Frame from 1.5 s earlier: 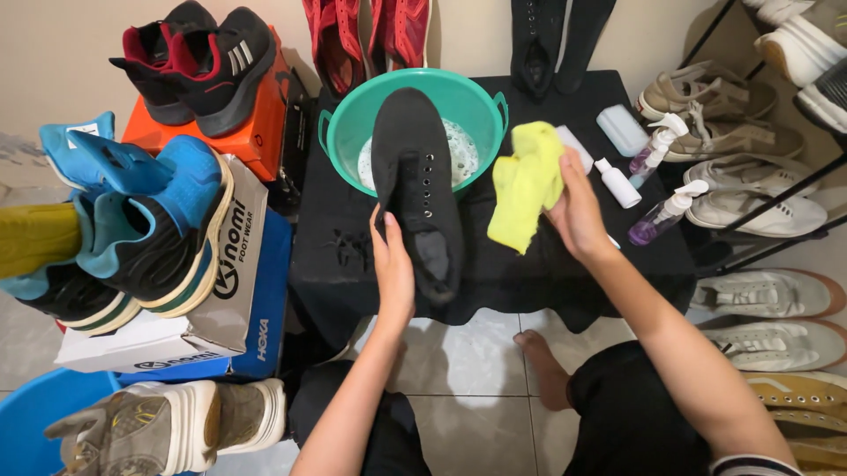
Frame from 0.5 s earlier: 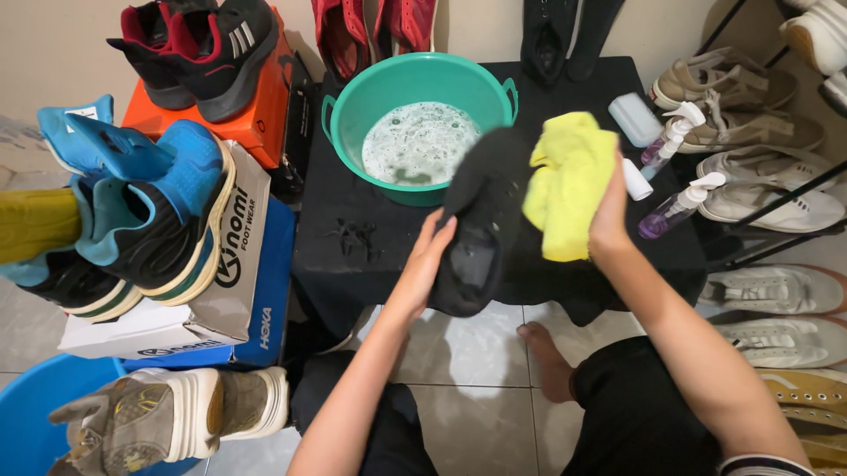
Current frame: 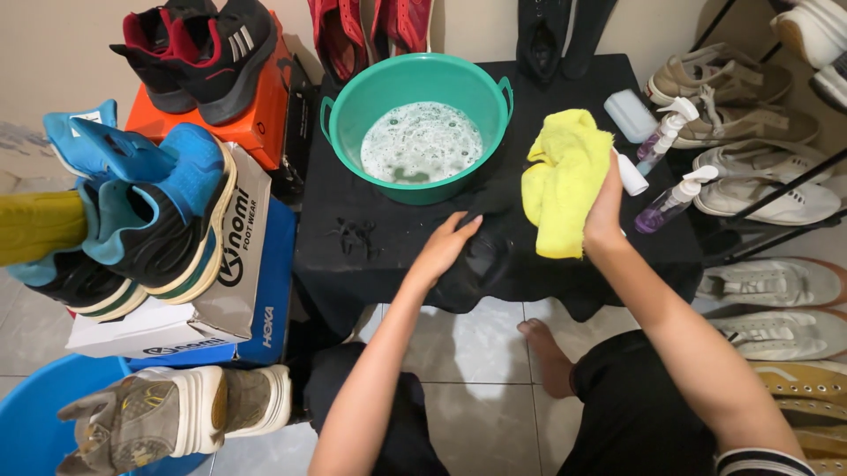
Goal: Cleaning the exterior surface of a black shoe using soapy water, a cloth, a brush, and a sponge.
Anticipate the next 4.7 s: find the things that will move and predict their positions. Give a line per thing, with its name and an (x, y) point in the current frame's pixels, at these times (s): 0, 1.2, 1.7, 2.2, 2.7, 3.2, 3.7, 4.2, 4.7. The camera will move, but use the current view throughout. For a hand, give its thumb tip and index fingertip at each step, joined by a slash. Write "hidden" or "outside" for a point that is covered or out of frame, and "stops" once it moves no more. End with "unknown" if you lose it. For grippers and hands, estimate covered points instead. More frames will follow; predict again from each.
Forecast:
black canvas shoe: (484, 238) (477, 289) stops
yellow cloth: (566, 180) (502, 207) (505, 234) (467, 242) (475, 232) (497, 235) (500, 224) (487, 240) (488, 234)
left hand: (484, 216)/(475, 212) (439, 212)/(450, 177) (422, 235)/(442, 194) (428, 208)/(445, 181) (389, 218)/(380, 181) (394, 192)/(416, 172) (431, 207)/(434, 182) (391, 191)/(404, 189) (425, 214)/(417, 182)
right hand: (598, 147)/(568, 145) (555, 174)/(549, 157) (573, 163)/(543, 159) (506, 238)/(492, 234) (529, 197)/(534, 184) (551, 190)/(552, 143) (566, 168)/(581, 167) (582, 166)/(537, 182) (549, 218)/(540, 198)

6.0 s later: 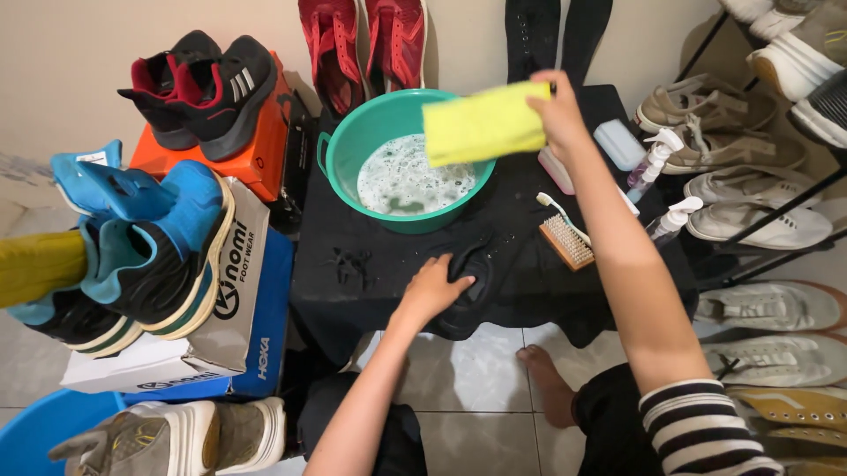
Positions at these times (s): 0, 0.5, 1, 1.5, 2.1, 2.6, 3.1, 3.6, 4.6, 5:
black canvas shoe: (472, 264) (475, 273) (487, 267) (486, 223) (450, 208) (454, 212) (451, 211) (459, 213) (485, 227) (493, 227)
yellow cloth: (486, 123) (487, 145) (492, 144) (516, 147) stops
small pale blue spray bottle: (639, 189) (639, 189) (639, 189) (639, 189) (639, 189) (639, 189) (647, 188) (664, 122) (587, 224) (593, 198)
left hand: (468, 281)/(447, 256) (461, 268)/(444, 264) (471, 249)/(466, 252) (462, 262)/(439, 226) (431, 251)/(419, 225) (437, 243)/(417, 221) (433, 256)/(421, 229) (438, 252)/(427, 226) (462, 247)/(448, 224) (473, 254)/(455, 222)
right hand: (532, 104)/(533, 79) (503, 159)/(507, 126) (515, 164)/(502, 132) (495, 264)/(492, 224) (708, 209)/(724, 190) (656, 152)/(664, 151) (656, 181)/(658, 171) (679, 99)/(698, 100) (576, 187)/(574, 168) (578, 190)/(581, 167)

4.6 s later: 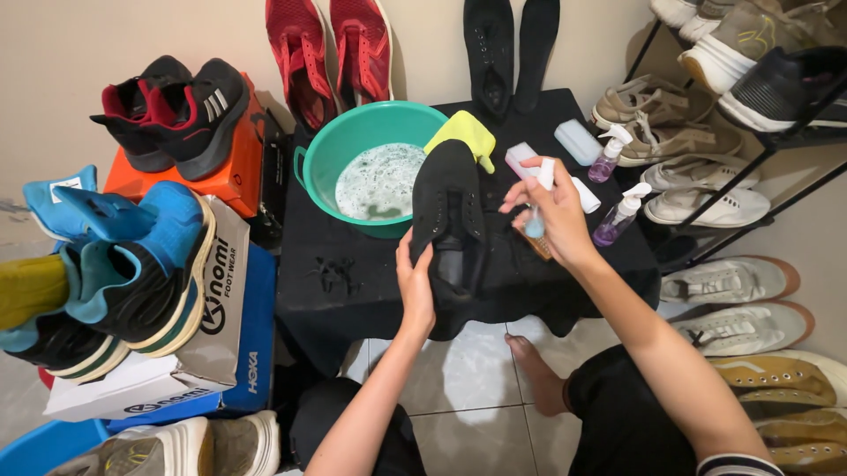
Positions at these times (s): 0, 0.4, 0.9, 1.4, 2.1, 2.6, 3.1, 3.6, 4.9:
black canvas shoe: (450, 222) (457, 222) (463, 222) (428, 201) (396, 182) (399, 181) (390, 181) (399, 178) (413, 190)
small pale blue spray bottle: (539, 209) (541, 184) (552, 172) (547, 194) (521, 217) (477, 239) (508, 207) (538, 191) (615, 188)
left hand: (431, 245)/(417, 225) (443, 250)/(424, 222) (446, 251)/(425, 220) (384, 225)/(407, 222) (402, 209)/(365, 198) (419, 219)/(384, 201) (398, 205)/(361, 200) (407, 210)/(370, 185) (365, 222)/(426, 209)
right hand: (530, 178)/(528, 161) (533, 181)/(532, 159) (535, 170)/(545, 146) (533, 189)/(538, 175) (511, 215)/(512, 198) (441, 259)/(469, 218) (488, 222)/(495, 188) (517, 185)/(536, 165) (616, 190)/(618, 173)

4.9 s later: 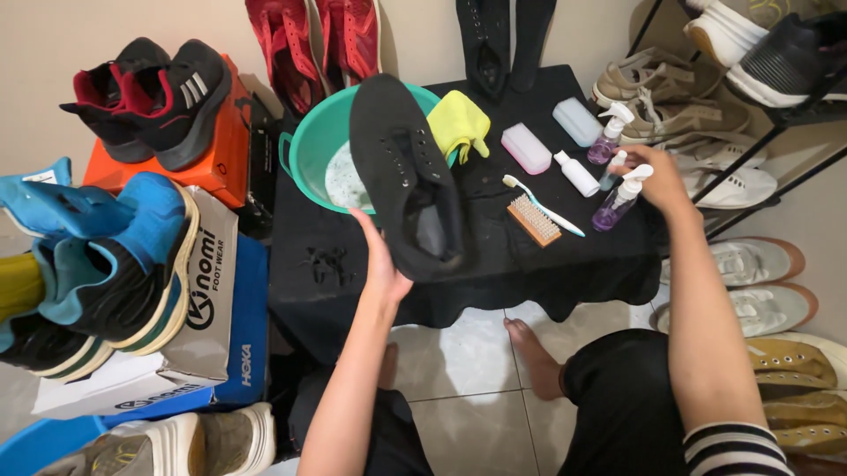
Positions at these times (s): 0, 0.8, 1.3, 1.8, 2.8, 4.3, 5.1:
black canvas shoe: (404, 177) (418, 173) (423, 178) (421, 187) (374, 172) (421, 172) (506, 105)
black insole: hidden hidden hidden hidden (453, 234) (496, 244) (468, 253)
left hand: (354, 211)/(417, 197) (370, 208)/(424, 190) (397, 206)/(400, 189) (401, 215)/(388, 191) (353, 209)/(346, 194) (374, 188)/(422, 184) (438, 203)/(456, 193)
right hand: (614, 173)/(616, 154) (619, 106)/(623, 98) (448, 248)/(458, 236) (443, 244)/(438, 206) (459, 220)/(459, 216) (482, 185)/(459, 188) (513, 135)/(511, 111)

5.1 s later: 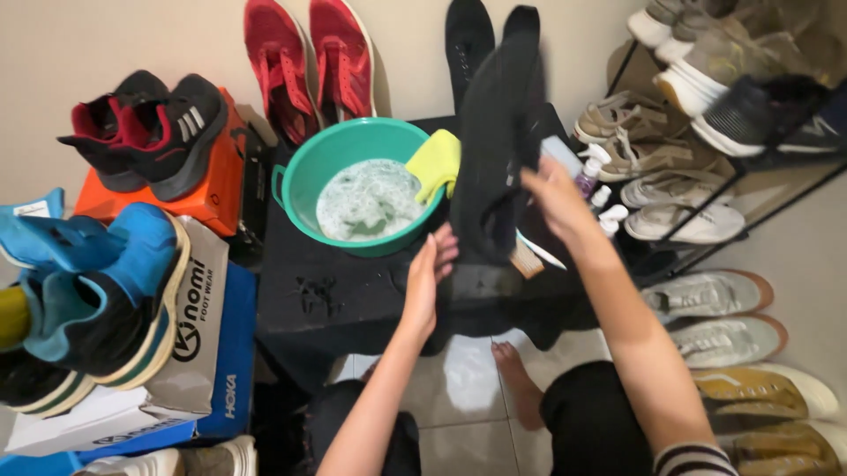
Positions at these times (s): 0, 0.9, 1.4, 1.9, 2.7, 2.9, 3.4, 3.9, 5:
black canvas shoe: (498, 143) (405, 65) (409, 68) (409, 86) (401, 101) stops
black insole: (484, 282) (484, 282) (484, 282) (484, 282) (453, 283) (449, 276) (410, 219) (387, 193) (348, 197)
left hand: (431, 237)/(449, 226) (418, 331)/(442, 327) unknown
right hand: (504, 171)/(503, 148) (426, 90)/(429, 64) (425, 82)/(434, 69) (429, 89)/(436, 74) (459, 287)/(461, 263) (454, 282)/(457, 259) (410, 234)/(413, 225) (406, 231)/(408, 226) (513, 249)/(528, 231)

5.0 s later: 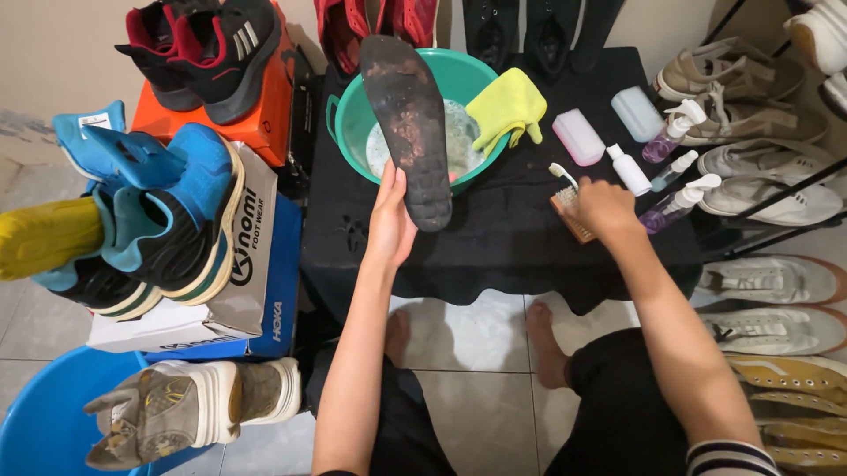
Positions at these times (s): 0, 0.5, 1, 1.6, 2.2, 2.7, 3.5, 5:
black insole: (409, 131) (419, 132) (423, 146) (435, 126) (427, 125) (393, 135) (409, 125) (466, 143)
wooden scrub brush: (572, 214) (566, 215) (519, 167) (480, 138) (495, 127) (557, 178) (561, 216) hidden
pink sponge: (578, 138) (578, 138) (578, 138) (578, 138) (578, 138) (578, 138) (564, 133) (483, 150)
left hand: (402, 170)/(402, 139) (405, 173)/(410, 143) (400, 167)/(420, 158) (454, 197)/(413, 140) (423, 182)/(415, 159) (372, 165)/(389, 155) (373, 151)/(410, 149) (421, 181)/(450, 173)
right hand: (567, 211)/(587, 193) (553, 228)/(583, 206) (506, 181)/(513, 164) (470, 136)/(485, 118) (523, 106)/(498, 110) (552, 188)/(571, 174) (566, 154)/(586, 128) (477, 178)/(483, 138)

